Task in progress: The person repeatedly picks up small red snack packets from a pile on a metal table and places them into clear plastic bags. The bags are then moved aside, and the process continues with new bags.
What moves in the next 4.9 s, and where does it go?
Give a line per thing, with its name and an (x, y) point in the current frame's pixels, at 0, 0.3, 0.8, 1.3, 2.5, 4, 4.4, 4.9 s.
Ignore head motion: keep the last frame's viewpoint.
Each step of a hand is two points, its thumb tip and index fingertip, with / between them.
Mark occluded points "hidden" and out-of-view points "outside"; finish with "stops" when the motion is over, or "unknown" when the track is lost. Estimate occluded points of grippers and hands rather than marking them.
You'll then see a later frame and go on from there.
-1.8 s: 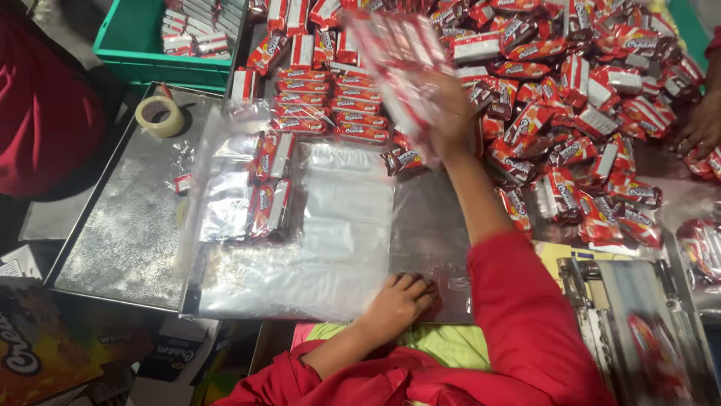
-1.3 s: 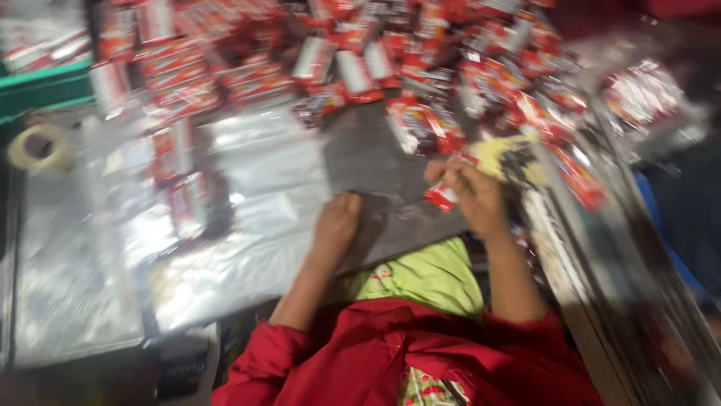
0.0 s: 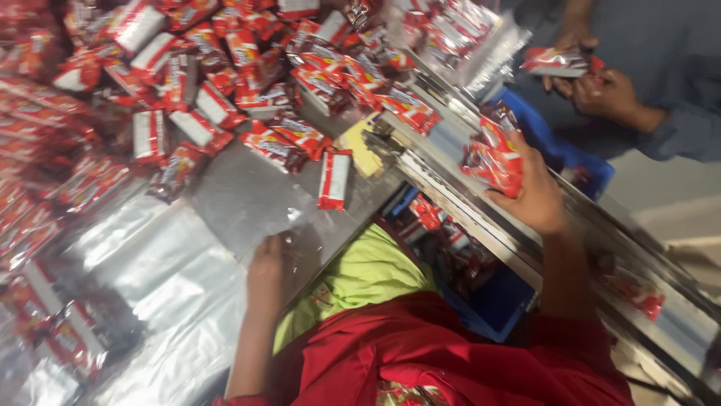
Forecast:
clear plastic bag: (254, 205) (245, 212) (268, 210) (272, 208) (281, 197) (244, 204) (247, 205) (254, 202)
bunch of red snack packets: (496, 156) (303, 241) (285, 221) (279, 207) (277, 185) (247, 183) (242, 187) (234, 181)
bunch of red snack packets: hidden hidden hidden hidden (316, 257) (218, 229) (216, 225) (214, 218)
bunch of red snack packets: hidden hidden hidden hidden hidden (529, 158) (349, 280) (289, 211)
left hand: (287, 254)/(286, 237) (290, 257)/(285, 240) (248, 277)/(242, 268) (300, 257)/(283, 255) (292, 252)/(287, 252) (276, 237)/(277, 235) (267, 233)/(271, 236) (305, 249)/(284, 250)
right hand: (489, 194)/(519, 128) (318, 266)/(305, 219) (290, 231)/(291, 209) (408, 231)/(405, 207) (304, 248)/(300, 224) (498, 175)/(538, 124) (380, 291)/(344, 253) (320, 267)/(311, 247)

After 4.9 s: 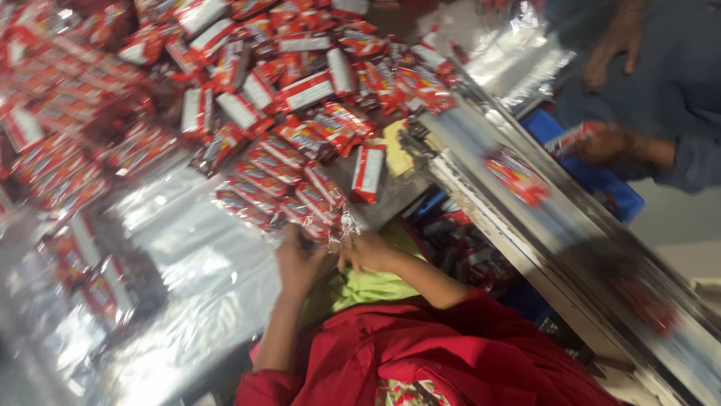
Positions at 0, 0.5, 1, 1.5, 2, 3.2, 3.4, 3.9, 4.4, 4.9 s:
clear plastic bag: (282, 192) (276, 188) (281, 184) (280, 192) (266, 194) (106, 98) stops
clear plastic bag: hidden hidden hidden hidden hidden (286, 206) (277, 216) (286, 192) (290, 208) (289, 206)
bunch of red snack packets: (268, 169) (271, 161) (264, 164) (231, 171) (214, 183) hidden hidden hidden hidden hidden
bunch of red snack packets: (246, 203) (242, 195) (240, 197) (222, 213) (198, 219) hidden hidden hidden hidden hidden
bunch of red snack packets: (315, 203) (314, 202) (317, 198) (290, 199) (282, 198) hidden hidden hidden hidden hidden
bunch of red snack packets: hidden (494, 169) (362, 269) (300, 241) (266, 239) hidden hidden hidden hidden hidden
left hand: (328, 242)/(308, 240) (322, 240)/(299, 235) (297, 222)/(297, 233) (301, 260)/(299, 255) (314, 275)/(306, 261) (288, 243)/(265, 242) (261, 266)/(256, 247) (312, 228)/(300, 231) (304, 246)/(302, 243) (307, 251)/(313, 238)
right hand: (340, 261)/(333, 240) (498, 192)/(515, 153) (387, 291)/(368, 253) (320, 242)/(321, 225) (304, 244)/(294, 228) (252, 177)/(237, 170) (419, 211)/(410, 199) (397, 91)/(414, 51) (520, 176)/(532, 138) (525, 196)/(566, 138)

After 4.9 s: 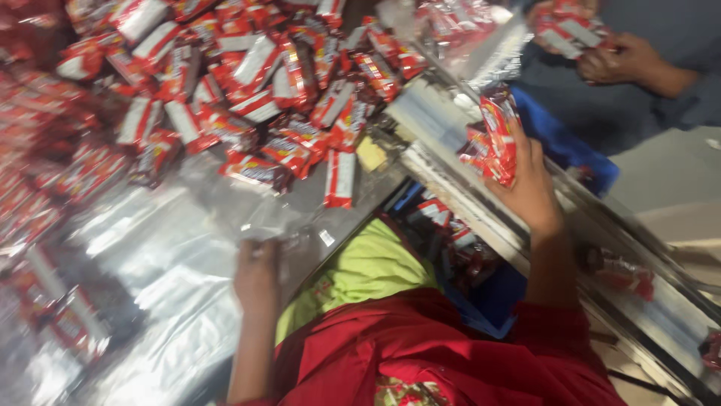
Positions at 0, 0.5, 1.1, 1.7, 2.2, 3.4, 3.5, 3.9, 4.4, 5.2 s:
clear plastic bag: (248, 214) (263, 215) (271, 210) (273, 214) (278, 215) (236, 219) (237, 221) (239, 216) (244, 220) (250, 206)
bunch of red snack packets: (493, 141) (275, 255) (282, 223) (283, 217) (265, 211) (236, 197) (236, 199) (241, 194) (221, 212) (220, 188)
bunch of red snack packets: hidden hidden hidden (501, 154) (309, 261) (211, 238) (211, 241) (216, 234) (199, 250) (210, 230)
bunch of red snack packets: hidden hidden hidden hidden hidden (447, 118) (432, 120) (465, 134) (351, 289) (283, 214)
left hand: (272, 260)/(277, 245) (244, 240)/(240, 233) (311, 267)/(282, 256) (301, 257)/(289, 259) (282, 259)/(283, 260) (284, 238)/(282, 230) (284, 237)/(282, 230) (288, 233)/(287, 224) (252, 244)/(260, 245) (292, 251)/(269, 244)
right hand: (489, 183)/(525, 120) (307, 262)/(272, 262) (299, 251)/(311, 202) (491, 184)/(502, 139) (312, 262)/(302, 241) (443, 160)/(488, 103) (458, 150)/(487, 98) (466, 167)/(472, 117) (389, 301)/(345, 261) (396, 110)/(396, 68)

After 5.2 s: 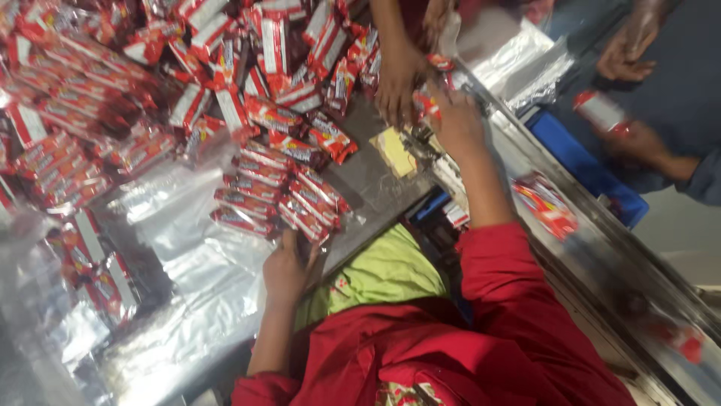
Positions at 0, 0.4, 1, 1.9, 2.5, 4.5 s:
clear plastic bag: (276, 197) (274, 201) (271, 199) (84, 97) stops
clear plastic bag: hidden hidden hidden (260, 197) (275, 196) (287, 195)
bunch of red snack packets: (257, 175) (251, 180) (226, 176) hidden hidden hidden
bunch of red snack packets: (243, 213) (240, 218) (211, 215) hidden hidden hidden
bunch of red snack packets: (312, 205) (310, 206) (292, 193) hidden hidden hidden
bunch of red snack packets: (428, 104) (417, 198) (287, 236) hidden hidden hidden
bunch of red snack packets: hidden hidden hidden hidden (441, 113) (304, 198)
left hand: (318, 242)/(296, 233) (305, 242)/(293, 235) (300, 248)/(296, 244) (237, 245)/(234, 234) (269, 231)/(261, 234) (328, 242)/(312, 242)
right hand: (433, 115)/(437, 75) (423, 227)/(419, 184) (315, 243)/(318, 210) (243, 94)/(230, 101) (457, 139)/(453, 103) (423, 151)/(436, 112)

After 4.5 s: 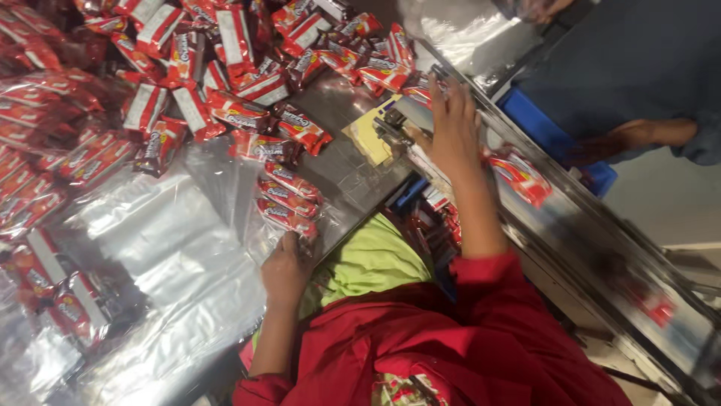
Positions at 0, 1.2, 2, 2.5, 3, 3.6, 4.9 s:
clear plastic bag: (270, 197) (268, 192) (294, 200) (261, 202) (254, 200) (265, 197) (271, 193)
bunch of red snack packets: (288, 200) (281, 193) (283, 180) (257, 181) (254, 182) (258, 180) (257, 170)
bunch of red snack packets: (426, 92) (476, 119) (289, 224) (235, 224) (231, 223) (236, 216) (237, 216)
bunch of red snack packets: hidden hidden hidden hidden (460, 128) (459, 155) (310, 205)
left hand: (315, 244)/(298, 245) (300, 228)/(290, 235) (329, 257)/(322, 251) (303, 241)/(300, 236) (299, 236)/(293, 225) (282, 228)/(284, 226) (320, 248)/(298, 242)
right hand: (409, 150)/(420, 110) (443, 144)/(460, 102) (308, 247)/(314, 203) (334, 253)/(321, 236) (457, 160)/(466, 125) (467, 199)/(469, 135) (382, 77)/(386, 46)

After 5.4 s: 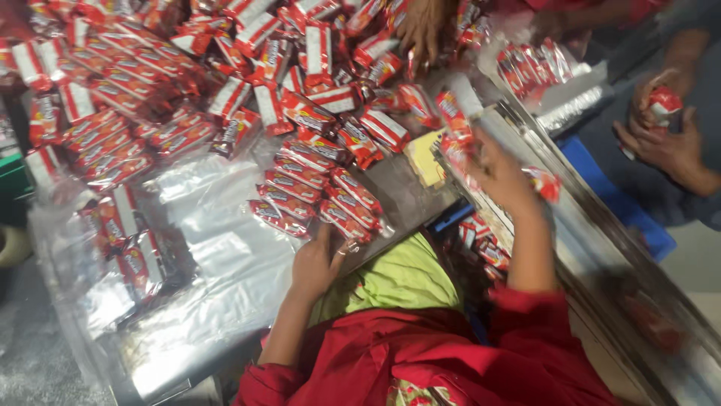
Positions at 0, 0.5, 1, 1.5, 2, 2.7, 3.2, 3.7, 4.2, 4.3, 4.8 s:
clear plastic bag: (315, 197) (314, 204) (298, 204) (139, 38) (162, 74) stops
clear plastic bag: hidden hidden hidden (310, 221) (290, 210) (298, 188) (308, 194) (320, 211) (328, 200) (342, 191) (336, 206)
bunch of red snack packets: (296, 180) (290, 181) (276, 182) hidden hidden hidden hidden hidden hidden hidden hidden
bunch of red snack packets: (281, 212) (275, 210) (262, 214) hidden hidden hidden hidden hidden hidden hidden hidden
bunch of red snack packets: (350, 205) (349, 197) (334, 187) hidden hidden hidden hidden hidden hidden hidden hidden
bunch of red snack packets: (460, 147) (357, 255) (321, 224) hidden hidden hidden hidden hidden hidden hidden hidden
bunch of red snack packets: hidden hidden hidden hidden hidden (540, 186) (579, 183) (363, 219) (354, 216) (357, 208) (360, 221)
left hand: (347, 244)/(332, 233) (343, 257)/(340, 257) (337, 255)/(335, 241) (300, 265)/(296, 252) (267, 211)/(259, 220) (297, 229)/(293, 226) (295, 210)/(295, 207) (347, 221)/(347, 205) (310, 229)/(308, 221) (313, 225)/(302, 212) (321, 226)/(319, 209)
right hand: (463, 174)/(471, 139) (369, 258)/(363, 247) (344, 217)/(340, 205) (181, 50)/(182, 53) (408, 179)/(402, 179) (545, 209)/(567, 172) (553, 203)/(592, 157) (372, 251)/(378, 206) (360, 227)/(361, 206) (362, 225)/(362, 204) (381, 244)/(373, 226)

